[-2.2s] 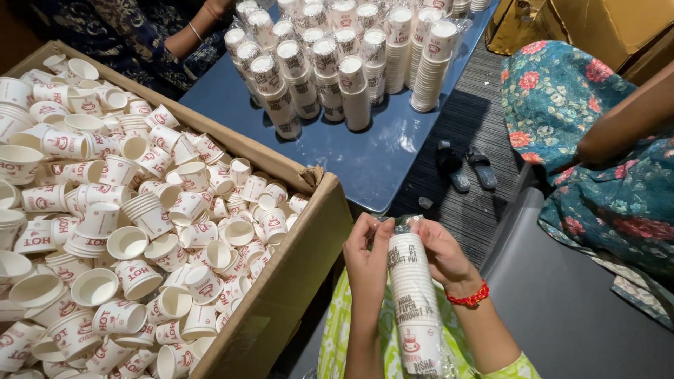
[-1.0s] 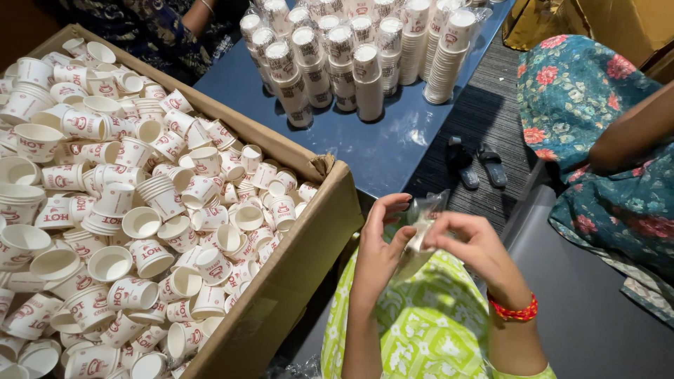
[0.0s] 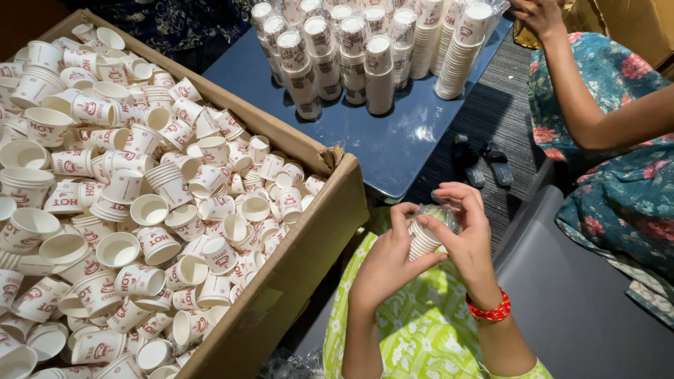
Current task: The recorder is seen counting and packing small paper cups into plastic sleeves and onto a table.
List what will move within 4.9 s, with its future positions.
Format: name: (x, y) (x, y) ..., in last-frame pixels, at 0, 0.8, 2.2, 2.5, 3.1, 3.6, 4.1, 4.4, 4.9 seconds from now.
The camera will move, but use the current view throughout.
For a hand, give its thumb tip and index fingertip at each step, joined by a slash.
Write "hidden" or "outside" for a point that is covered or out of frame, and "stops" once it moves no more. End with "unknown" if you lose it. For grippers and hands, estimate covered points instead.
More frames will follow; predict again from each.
stack of paper cups in plastic sleeve: (427, 234) (425, 239) (496, 279) (480, 245) (425, 187) (400, 99) (408, 68) (399, 67) (392, 71)
left hand: (446, 256)/(415, 210) (443, 250)/(428, 207) (462, 269)/(460, 222) (466, 260)/(460, 216) (417, 210)/(390, 173) (408, 206)/(393, 177) (402, 204)/(391, 174) (400, 207)/(394, 174) (395, 219)/(393, 182)
right hand: (423, 217)/(435, 200) (429, 228)/(429, 233) (448, 212)/(433, 208) (460, 219)/(428, 202) (398, 198)/(422, 168) (385, 119)/(413, 91) (393, 96)/(429, 64) (385, 104)/(427, 70) (374, 125)/(405, 95)

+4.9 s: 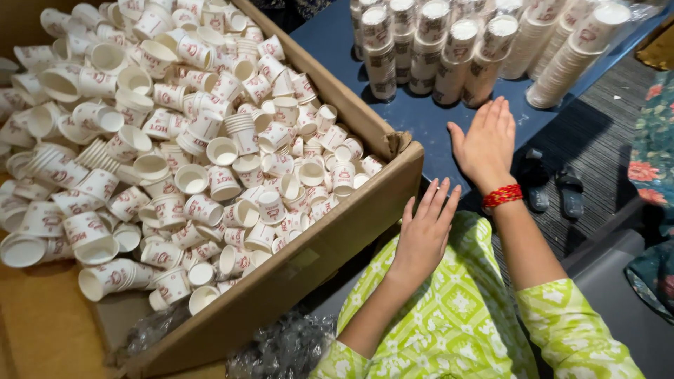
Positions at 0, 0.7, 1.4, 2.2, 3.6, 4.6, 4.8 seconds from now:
small bunch of white paper cups: hidden (63, 255) (147, 287) (249, 268) (437, 269) (428, 270) (418, 266)
small white paper cup: hidden hidden hidden hidden (481, 258) (465, 226) (442, 250)
left hand: (449, 226)/(458, 188) (109, 276)/(49, 270) (201, 294)/(155, 262) (228, 281)/(226, 255) (439, 261)/(440, 259) (424, 254)/(434, 259) (412, 250)/(430, 251)
right hand: (451, 124)/(493, 100) (435, 139)/(465, 121) (450, 136)/(482, 113) (458, 135)/(486, 110) (501, 234)/(468, 223) (449, 230)/(474, 203) (430, 256)/(442, 235)

